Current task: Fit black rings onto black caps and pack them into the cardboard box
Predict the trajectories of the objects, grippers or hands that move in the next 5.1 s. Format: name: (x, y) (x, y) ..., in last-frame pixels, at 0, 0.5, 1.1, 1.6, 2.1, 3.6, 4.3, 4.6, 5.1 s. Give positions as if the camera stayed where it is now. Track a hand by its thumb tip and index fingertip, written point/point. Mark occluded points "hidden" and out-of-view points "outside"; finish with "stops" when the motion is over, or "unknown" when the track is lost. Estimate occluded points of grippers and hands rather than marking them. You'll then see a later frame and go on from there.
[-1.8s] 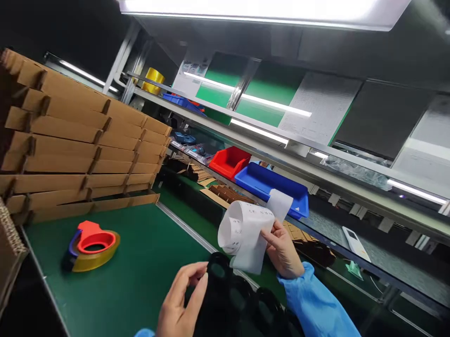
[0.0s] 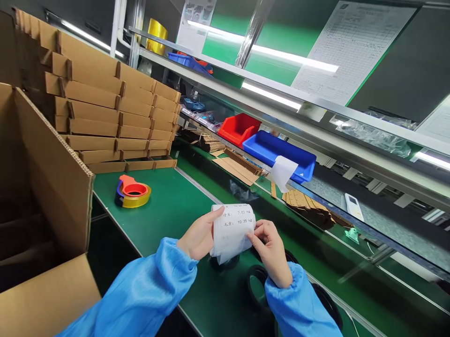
roll of white weight labels: (233, 230) (223, 235) (219, 233) (223, 225) (224, 231) (237, 240) (240, 243) (239, 240) (242, 243)
left hand: (224, 206)/(235, 211) (213, 201)/(218, 199) (222, 207)/(225, 204) (218, 206)/(221, 204) (220, 211)/(220, 208) (234, 219)/(228, 212) (241, 220)/(234, 215) (240, 219)/(228, 216) (241, 219)/(229, 216)
right hand: (249, 235)/(254, 241) (250, 297)/(259, 294) (253, 236)/(249, 221) (250, 223)/(243, 216) (244, 229)/(240, 228) (257, 225)/(257, 236) (265, 234)/(258, 239) (259, 226)/(261, 240) (263, 228)/(259, 242)

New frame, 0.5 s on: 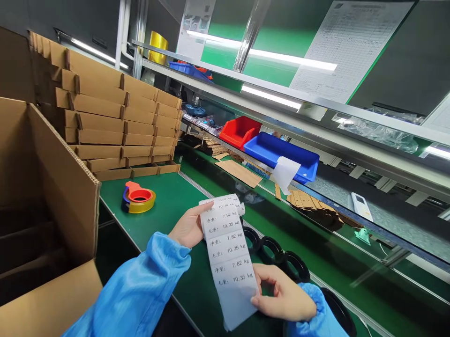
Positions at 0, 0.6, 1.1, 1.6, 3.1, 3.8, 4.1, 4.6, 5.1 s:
roll of white weight labels: (226, 239) (223, 236) (226, 229) (227, 235) (240, 244) (244, 246) (242, 244) (246, 246) (247, 251)
left hand: (215, 204)/(221, 203) (225, 211)/(228, 208) (221, 210)/(224, 207) (223, 215)/(223, 212) (237, 222)/(231, 215) (244, 223)/(237, 218) (243, 222)/(231, 219) stops
right hand: (255, 303)/(264, 299) (257, 239)/(253, 224) (253, 226)/(246, 219) (248, 232)/(244, 231) (260, 228)/(261, 239) (268, 237)/(262, 243) (263, 229)/(266, 243) (267, 231)/(263, 245) (270, 231)/(265, 244)

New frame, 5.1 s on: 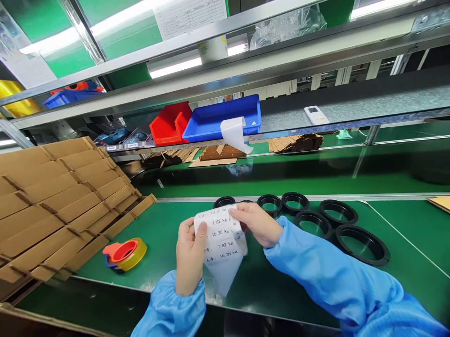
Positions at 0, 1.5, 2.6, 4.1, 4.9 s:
roll of white weight labels: (220, 242) (228, 234) (225, 226) (238, 230) (223, 224)
left hand: (203, 222)/(198, 221) (216, 223)/(205, 213) (219, 230)/(205, 211) (234, 231)/(216, 207) (221, 217)/(212, 199)
right hand: (228, 211)/(234, 222) (235, 223)/(240, 223) (239, 211)/(231, 212) (249, 212)/(251, 215) (226, 202)/(228, 201)

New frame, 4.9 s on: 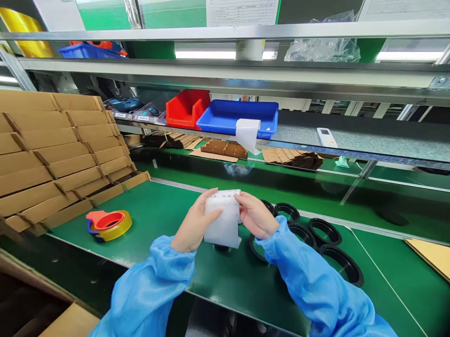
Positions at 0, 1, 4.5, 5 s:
roll of white weight labels: (223, 215) (210, 203) hidden hidden
left hand: (223, 208)/(215, 190) (204, 199)/(197, 182) unknown
right hand: (233, 194)/(232, 195) (211, 191)/(214, 187) unknown

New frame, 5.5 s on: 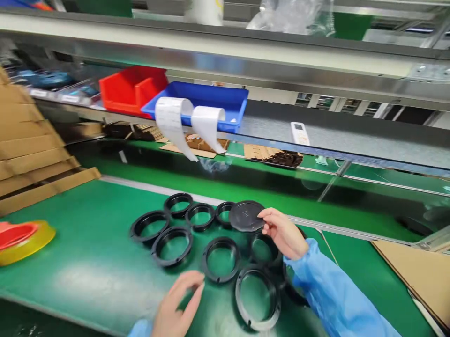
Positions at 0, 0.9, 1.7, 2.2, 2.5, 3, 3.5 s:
round black louvered cap: (247, 216) outside outside (170, 332) (178, 329) (183, 324) (230, 321)
left hand: (201, 288)/(201, 273) (115, 306)/(151, 306) (146, 298)/(177, 297) (161, 286)/(191, 289) (168, 284)/(200, 281) (180, 288)/(202, 290) (211, 291)/(233, 295)
right hand: (266, 219)/(262, 217) outside/(118, 329) (176, 331)/(165, 315) (201, 305)/(184, 302) (215, 294)/(198, 298) outside/(190, 308) outside/(230, 275)

